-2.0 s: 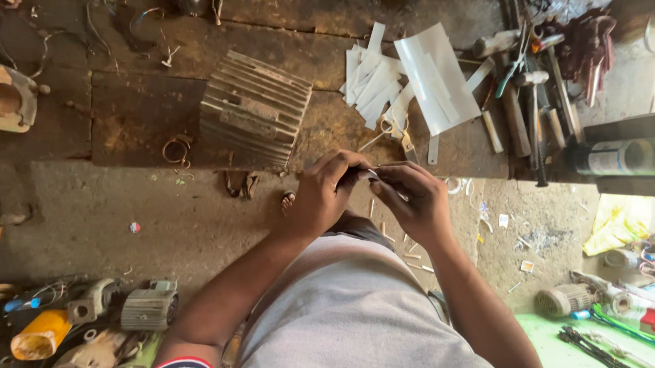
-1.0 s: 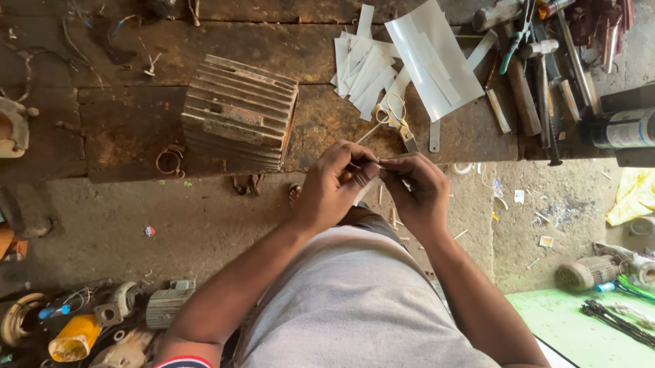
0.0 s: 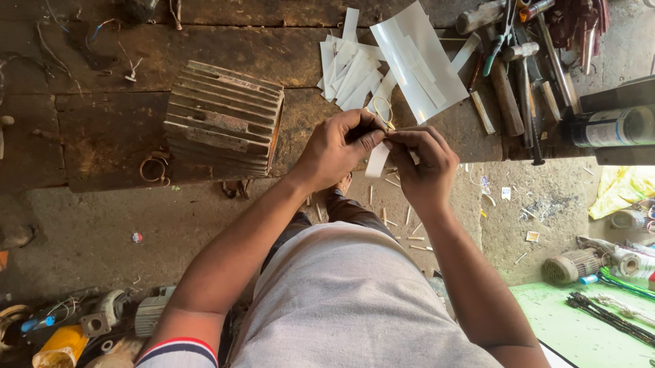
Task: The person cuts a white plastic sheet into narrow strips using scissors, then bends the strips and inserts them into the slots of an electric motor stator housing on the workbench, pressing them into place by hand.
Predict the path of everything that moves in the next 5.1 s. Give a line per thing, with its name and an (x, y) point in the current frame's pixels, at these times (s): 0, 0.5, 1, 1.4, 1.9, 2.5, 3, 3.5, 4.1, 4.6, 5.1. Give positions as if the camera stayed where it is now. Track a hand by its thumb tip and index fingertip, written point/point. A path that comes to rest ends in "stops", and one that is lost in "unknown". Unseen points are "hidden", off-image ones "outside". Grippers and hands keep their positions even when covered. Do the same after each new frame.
white plastic strip: (378, 159) (375, 165) (317, 123) (327, 129) (327, 128) (332, 128) (359, 156) (318, 124) (318, 124) (339, 124) hidden
brass-handled scissors: (383, 116) (383, 116) (382, 119) (363, 135) (366, 125) (384, 152) (401, 153) (358, 132) (365, 119) (380, 114) (380, 114)
left hand: (381, 137)/(379, 135) (377, 140)/(375, 133) (358, 121)/(354, 124) (347, 158)/(349, 142) (345, 157)/(352, 140) (352, 147)/(362, 146) (364, 145)/(361, 144) (337, 156)/(344, 139) (339, 151)/(351, 141) (329, 119)/(327, 109) (226, 112)/(200, 86)
right hand: (392, 143)/(394, 138) (386, 147)/(388, 138) (385, 134)/(396, 106) (363, 140)/(373, 126) (359, 137)/(365, 127) (364, 140)/(361, 150) (371, 145)/(370, 141) (351, 137)/(362, 125) (362, 123)/(367, 109) (335, 132)/(336, 102) (278, 149)/(273, 138)

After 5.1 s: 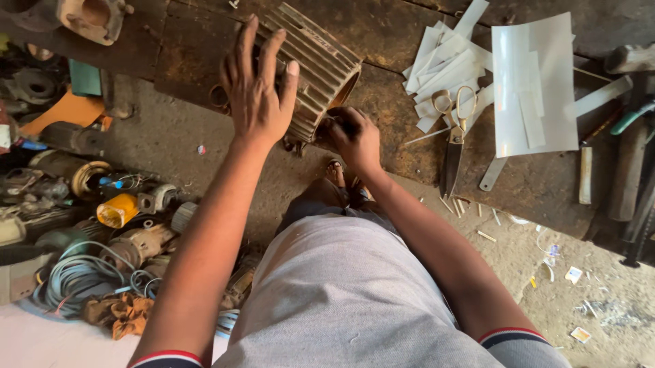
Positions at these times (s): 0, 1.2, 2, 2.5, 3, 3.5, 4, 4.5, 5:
white plastic strip: hidden hidden hidden (380, 134) (374, 159) (533, 300) outside outside outside
left hand: (294, 65)/(280, 31) (240, 60)/(245, 60) (244, 75)/(253, 70) (244, 103)/(236, 84) (365, 154)/(378, 147) (530, 296)/(547, 297) outside outside outside
right hand: (333, 122)/(334, 109) (331, 125)/(335, 113) (341, 138)/(334, 118) (367, 172)/(378, 156) (382, 170)/(389, 160) (521, 296)/(537, 302) outside outside outside

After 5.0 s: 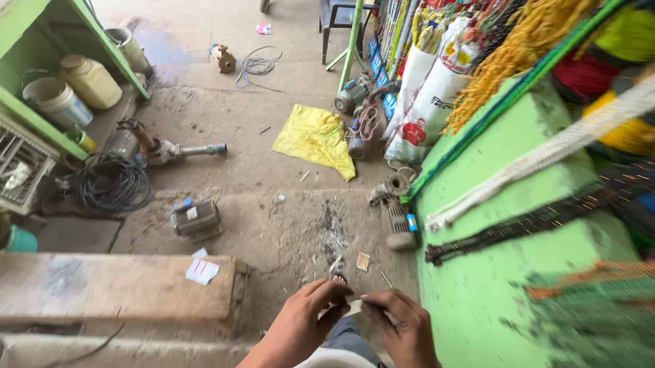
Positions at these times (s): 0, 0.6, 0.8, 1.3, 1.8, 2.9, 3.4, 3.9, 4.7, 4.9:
white plastic strip: (353, 307) (291, 108) (272, 71) (247, 19) outside outside hidden hidden (371, 183) (401, 247)
left hand: (343, 310)/(347, 295) (288, 114)/(286, 107) (270, 72)/(269, 66) (240, 1)/(237, 1) outside outside (252, 9)/(256, 10) (308, 79)/(311, 79) (384, 183)/(388, 186) (406, 246)/(412, 253)
right hand: (368, 309)/(369, 298) (298, 109)/(295, 101) (279, 73)/(279, 64) (255, 20)/(254, 14) outside outside (259, 63)/(263, 63) (303, 76)/(305, 76) (367, 183)/(371, 189) (396, 243)/(403, 250)

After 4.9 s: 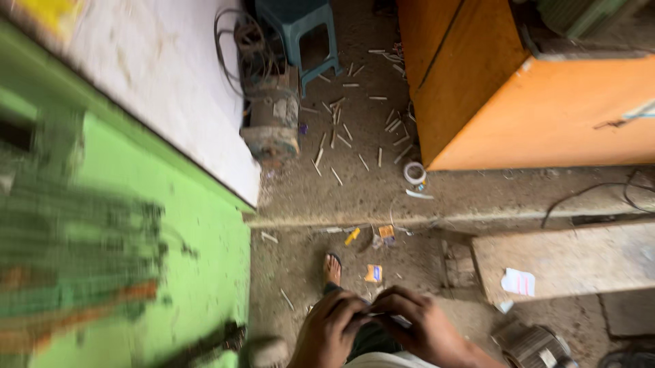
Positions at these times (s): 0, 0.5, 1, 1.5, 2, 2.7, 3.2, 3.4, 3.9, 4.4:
white plastic strip: (377, 315) hidden hidden hidden outside outside outside outside outside outside
left hand: (367, 319)/(361, 307) (257, 141)/(255, 137) outside outside outside outside outside outside outside outside
right hand: (382, 323)/(376, 311) (267, 102)/(261, 89) outside outside outside outside outside outside outside outside

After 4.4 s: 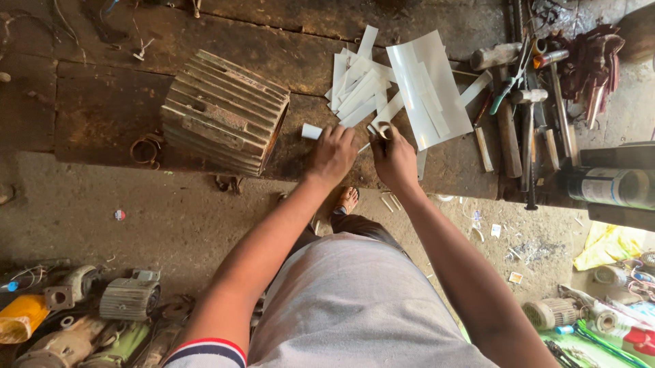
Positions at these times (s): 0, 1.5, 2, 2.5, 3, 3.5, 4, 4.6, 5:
white plastic strip: (314, 132) (312, 174) (295, 164) (279, 155) hidden hidden hidden (340, 152) (342, 163)
left hand: (355, 137)/(353, 130) (296, 174)/(288, 162) (236, 194)/(225, 191) (175, 154)/(163, 154) (153, 106)/(159, 104) (150, 107)/(156, 118) (153, 110)/(171, 111) (237, 172)/(226, 174) (338, 198)/(339, 186)
right hand: (374, 136)/(381, 128) (312, 182)/(311, 161) (266, 151)/(263, 148) (274, 161)/(274, 147) (271, 157)/(271, 148) (276, 169)/(271, 153) (274, 180)/(260, 154) (334, 192)/(331, 174) (357, 193)/(354, 184)

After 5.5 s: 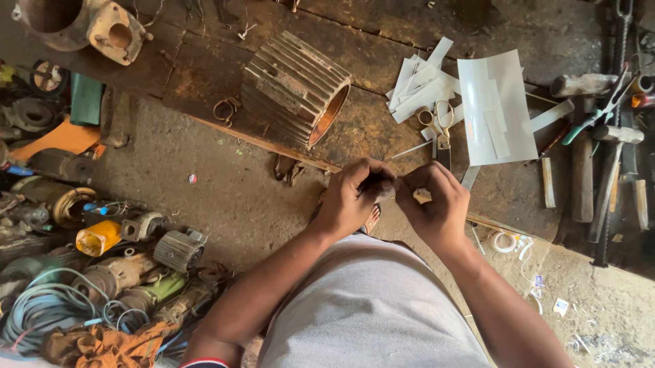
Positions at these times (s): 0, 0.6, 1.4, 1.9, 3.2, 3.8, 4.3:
white plastic strip: (380, 163) (374, 180) (367, 159) (376, 157) (381, 128) (379, 128) (403, 141)
brass-handled scissors: (441, 138) (441, 138) (441, 138) (441, 138) (449, 127) (433, 140) (440, 165)
left hand: (388, 183)/(389, 176) (383, 164)/(382, 155) (367, 157)/(373, 145) (375, 153)/(380, 140) (396, 156)/(404, 147) (394, 159)/(405, 153) (400, 156)/(396, 146)
right hand: (400, 181)/(405, 180) (393, 173)/(397, 166) (380, 169)/(382, 161) (385, 165)/(390, 156) (432, 132)/(447, 125) (419, 153)/(424, 151) (415, 144)/(418, 141)

